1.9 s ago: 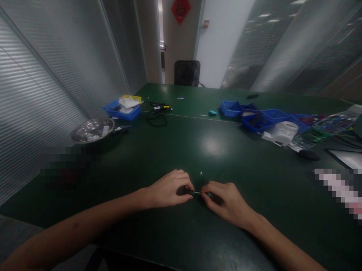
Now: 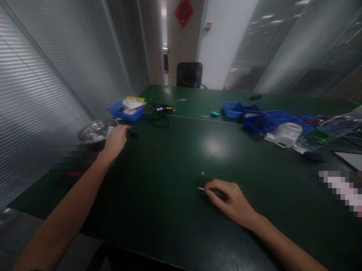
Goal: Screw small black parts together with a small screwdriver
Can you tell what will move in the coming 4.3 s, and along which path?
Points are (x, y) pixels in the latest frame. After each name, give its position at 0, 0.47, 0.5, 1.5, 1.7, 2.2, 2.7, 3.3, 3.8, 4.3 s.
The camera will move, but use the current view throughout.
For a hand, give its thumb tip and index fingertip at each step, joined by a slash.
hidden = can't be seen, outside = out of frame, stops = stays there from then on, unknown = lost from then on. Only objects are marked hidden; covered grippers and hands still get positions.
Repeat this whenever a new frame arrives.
small black plastic part: (132, 135) (132, 135) (132, 135) (132, 135) (132, 135) (132, 135) (133, 135) (161, 150) (186, 188) (187, 191)
left hand: (134, 137)/(139, 134) (138, 134)/(139, 134) (138, 134)/(139, 134) (142, 138)/(143, 135) (142, 139)/(143, 136) (142, 140)/(142, 138) (142, 140)/(142, 138) (171, 156)/(171, 154) (201, 202)/(202, 197) (201, 201)/(202, 198)

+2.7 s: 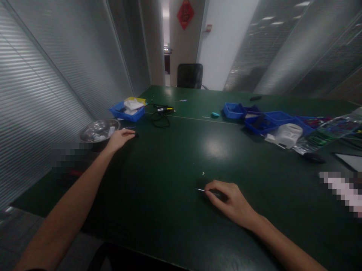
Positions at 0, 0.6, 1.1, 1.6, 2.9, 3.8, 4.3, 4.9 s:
small black plastic part: (135, 135) (162, 150) (187, 188) (187, 190) (188, 190) (136, 133) stops
left hand: (143, 141)/(143, 138) (172, 156)/(172, 154) (202, 201)/(203, 197) (201, 201)/(202, 197) (199, 201)/(203, 196) (141, 138)/(141, 132) (141, 133)/(141, 132) (146, 135)/(145, 134)

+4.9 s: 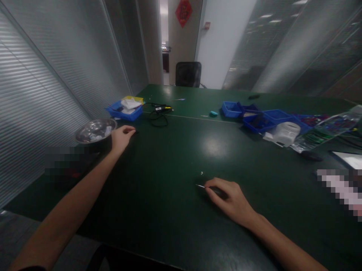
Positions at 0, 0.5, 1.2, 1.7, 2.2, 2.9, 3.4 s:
small black plastic part: (134, 133) (134, 133) (134, 133) (131, 133) (182, 176) (186, 188) (185, 188)
left hand: (143, 135)/(142, 134) (144, 136)/(143, 136) (145, 138)/(143, 136) (145, 138)/(144, 135) (193, 185)/(198, 173) (200, 200)/(200, 196) (200, 202)/(200, 198)
right hand: (218, 194)/(214, 195) (217, 195)/(214, 195) (217, 195)/(214, 196) (217, 195)/(214, 196) (218, 194)/(214, 195) (216, 200)/(214, 202) (214, 195)/(214, 197)

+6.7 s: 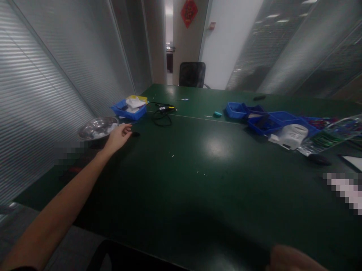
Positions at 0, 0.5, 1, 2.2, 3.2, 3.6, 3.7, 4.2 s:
small screwdriver: hidden (251, 168) (249, 168) (249, 168) (248, 168) (246, 168) (240, 171) (211, 203)
small black plastic part: (135, 134) (135, 134) (135, 134) (135, 134) (135, 134) (142, 139) (156, 145) (185, 194)
left hand: (138, 137)/(140, 132) (139, 138)/(142, 137) (138, 135)/(140, 134) (142, 137)/(142, 134) (144, 139)/(143, 136) (155, 145)/(155, 142) (166, 152)/(167, 149) (197, 206)/(200, 201)

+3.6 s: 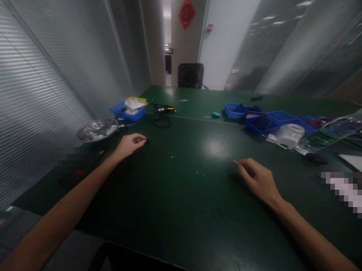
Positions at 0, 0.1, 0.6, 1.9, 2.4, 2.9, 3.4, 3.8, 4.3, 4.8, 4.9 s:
small screwdriver: (244, 168) (238, 171) (211, 203) (216, 190) stops
small black plastic part: (141, 141) (155, 146) (184, 195) (185, 196) (145, 141) (128, 134) (129, 135) (129, 135) (128, 134) (150, 138) (171, 155)
left hand: (155, 146)/(154, 144) (166, 153)/(166, 150) (197, 207)/(200, 202) (197, 207)/(201, 204) (155, 148)/(156, 145) (134, 142)/(135, 137) (134, 138)/(136, 134) (139, 139)/(140, 136) (140, 139)/(138, 136) (161, 146)/(162, 142) (182, 164)/(184, 160)
right hand: (248, 172)/(245, 171) (242, 175)/(238, 173) (214, 209)/(214, 211) (217, 192)/(217, 196) (217, 193)/(216, 197) stops

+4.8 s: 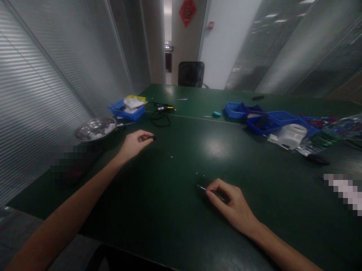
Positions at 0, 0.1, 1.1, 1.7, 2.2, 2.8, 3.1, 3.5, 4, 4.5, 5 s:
small screwdriver: (215, 193) (215, 193) (211, 202) (212, 196) (213, 197) stops
small black plastic part: (149, 138) (170, 156) (184, 192) (184, 194) (158, 150) (136, 139) (126, 134) (126, 134) (126, 134) (126, 134) (122, 133)
tiny green circuit board: hidden hidden (191, 195) (171, 178) (159, 167) (159, 167) (159, 167) (158, 169) hidden hidden hidden
left hand: (161, 146)/(161, 141) (182, 164)/(184, 160) (199, 205)/(200, 201) (197, 208)/(202, 203) (165, 157)/(170, 154) (154, 147)/(153, 145) (173, 182)/(171, 172) (169, 178)/(167, 177) (136, 136)/(134, 133) (138, 137)/(138, 136) (136, 137)/(134, 135)
right hand: (217, 196)/(217, 201) (217, 196)/(217, 201) (216, 207)/(215, 210) (215, 200)/(216, 205) (215, 200)/(216, 205) stops

